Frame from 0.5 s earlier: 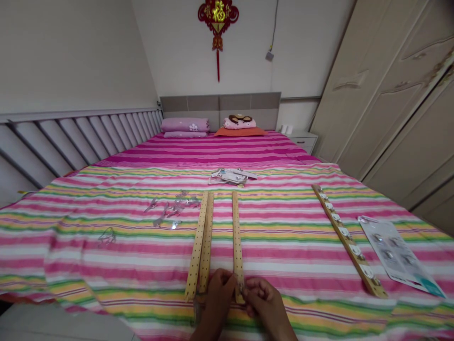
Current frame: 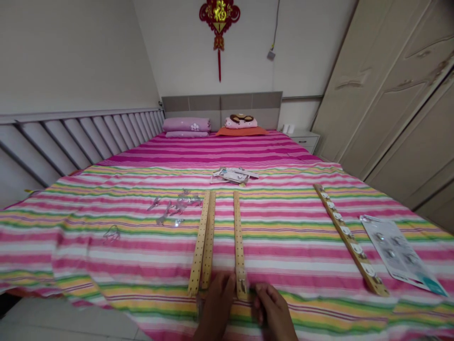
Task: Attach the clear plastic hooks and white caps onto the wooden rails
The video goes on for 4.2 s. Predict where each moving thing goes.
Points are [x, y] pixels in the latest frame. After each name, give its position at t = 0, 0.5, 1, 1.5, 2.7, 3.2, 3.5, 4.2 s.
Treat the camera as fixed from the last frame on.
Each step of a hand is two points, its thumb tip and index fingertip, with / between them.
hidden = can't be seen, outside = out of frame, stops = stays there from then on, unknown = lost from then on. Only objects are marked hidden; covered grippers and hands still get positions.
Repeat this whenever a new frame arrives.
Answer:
clear plastic adhesive hook: [202, 303] [199, 312] [197, 311] [207, 317] [226, 276] [223, 268] [222, 261] [241, 238]
clear plastic adhesive hook: hidden hidden hidden hidden [224, 275] [221, 265] [219, 259] [178, 228]
right hand: [256, 284]/[254, 297] [217, 326]/[209, 313] [208, 307]/[202, 308] [217, 316]/[213, 323] [232, 285]/[231, 282] [229, 274]/[230, 285] [227, 268]/[231, 282] [249, 243]/[251, 254]

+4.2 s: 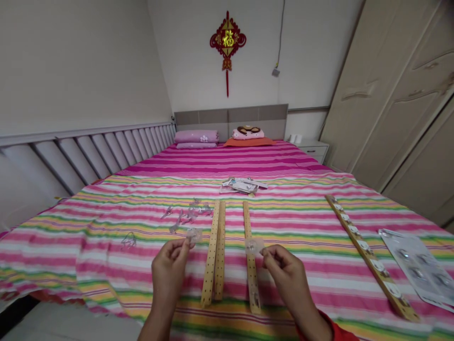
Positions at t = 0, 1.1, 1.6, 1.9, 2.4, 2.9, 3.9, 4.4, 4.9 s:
clear plastic adhesive hook: [254, 247] [257, 252] [256, 251] [257, 249] [258, 244] [258, 240] [259, 260] [254, 270] [257, 292]
clear plastic adhesive hook: [194, 236] [182, 247] [182, 248] [182, 247] [178, 250] stops
left hand: [192, 241]/[190, 243] [175, 250]/[175, 248] [176, 251]/[178, 246] [174, 247]/[172, 243] [169, 246]/[171, 237] [227, 239]/[228, 240] [258, 268]/[261, 266] [251, 261]/[248, 265] [254, 282]/[254, 282]
right hand: [262, 253]/[265, 264] [265, 252]/[264, 260] [264, 251]/[263, 260] [264, 249]/[263, 256] [267, 241]/[265, 245] [269, 251]/[262, 245] [267, 261]/[271, 276] [272, 262]/[269, 275] [266, 276]/[258, 279]

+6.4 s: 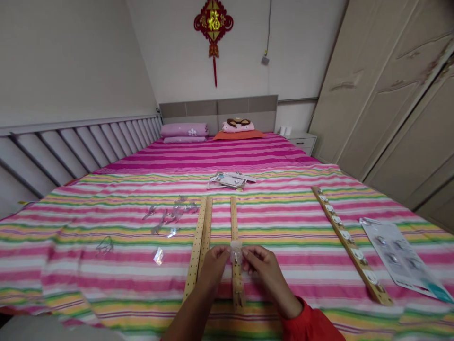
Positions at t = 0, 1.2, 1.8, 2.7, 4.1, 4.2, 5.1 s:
clear plastic adhesive hook: [236, 253] [238, 265] stops
clear plastic adhesive hook: [158, 256] [158, 256] [158, 256] [158, 256] [157, 248] [166, 249] [237, 266]
left hand: [234, 246]/[234, 254] [231, 255]/[232, 258] [232, 256]/[232, 259] [211, 249]/[213, 250] [153, 248]/[155, 245] [161, 248]/[163, 243] [233, 256]/[232, 252]
right hand: [244, 248]/[242, 253] [240, 254]/[244, 261] [241, 255]/[244, 262] [244, 253]/[248, 263] [249, 273]/[254, 284] [245, 273]/[249, 283] [246, 261]/[246, 265]

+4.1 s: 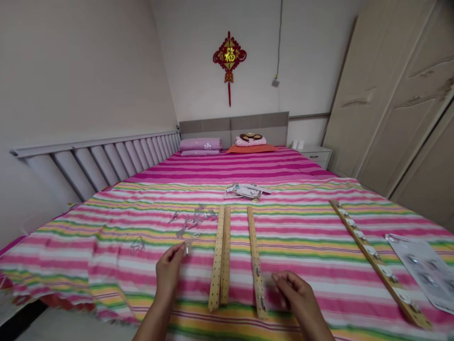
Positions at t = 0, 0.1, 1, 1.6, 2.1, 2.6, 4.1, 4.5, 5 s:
clear plastic adhesive hook: [187, 247] [196, 247] [262, 265] [268, 267] [265, 261] [262, 266] [261, 266] [260, 258] [258, 250]
left hand: [184, 246]/[184, 244] [193, 246]/[192, 243] [259, 256]/[256, 254] [266, 270]/[270, 262] [250, 255]/[249, 251] [257, 260]/[256, 265] [258, 262]/[255, 266] [255, 251]/[252, 260] [253, 244]/[252, 248]
right hand: [273, 274]/[278, 287] [270, 273]/[273, 285] [271, 261]/[270, 266] [270, 261]/[266, 266] [274, 258]/[272, 270] [274, 257]/[269, 266] [266, 274]/[267, 273] [268, 257]/[266, 257] [261, 246]/[264, 251]

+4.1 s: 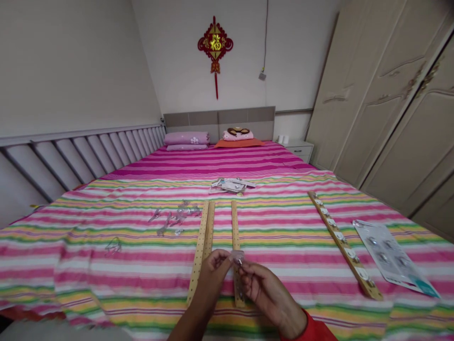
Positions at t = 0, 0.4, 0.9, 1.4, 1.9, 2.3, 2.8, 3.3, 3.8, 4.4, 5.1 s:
clear plastic adhesive hook: [238, 260] [238, 251] [237, 243] stops
left hand: [234, 255]/[232, 259] [233, 245]/[230, 253] [233, 237]/[232, 241] [233, 237]/[231, 242] [233, 237]/[231, 241] [232, 238]/[232, 242] [231, 238]/[232, 237] [231, 238]/[235, 234] [231, 232]/[230, 230] [175, 237]/[175, 233] [183, 229]/[179, 222]
right hand: [242, 266]/[243, 266] [244, 250]/[244, 250] [241, 239]/[244, 244] [241, 237]/[244, 243] [241, 238]/[244, 243] [240, 238]/[244, 244] [240, 239]/[236, 234] [240, 239]/[234, 233] [244, 236]/[242, 230] [245, 237]/[244, 239] [245, 236]/[244, 239]

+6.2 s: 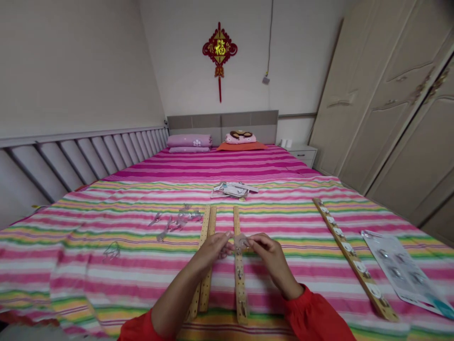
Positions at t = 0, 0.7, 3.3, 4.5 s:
clear plastic adhesive hook: [239, 243] [241, 227] [237, 234] [237, 234]
clear plastic adhesive hook: [162, 236] [162, 236] [160, 238] [205, 242]
left hand: [233, 233]/[236, 237] [240, 227]/[237, 226] [154, 245]/[155, 240] [197, 247]/[195, 246]
right hand: [249, 240]/[247, 242] [241, 229]/[245, 230] [250, 244]/[250, 245] [245, 246]/[244, 250]

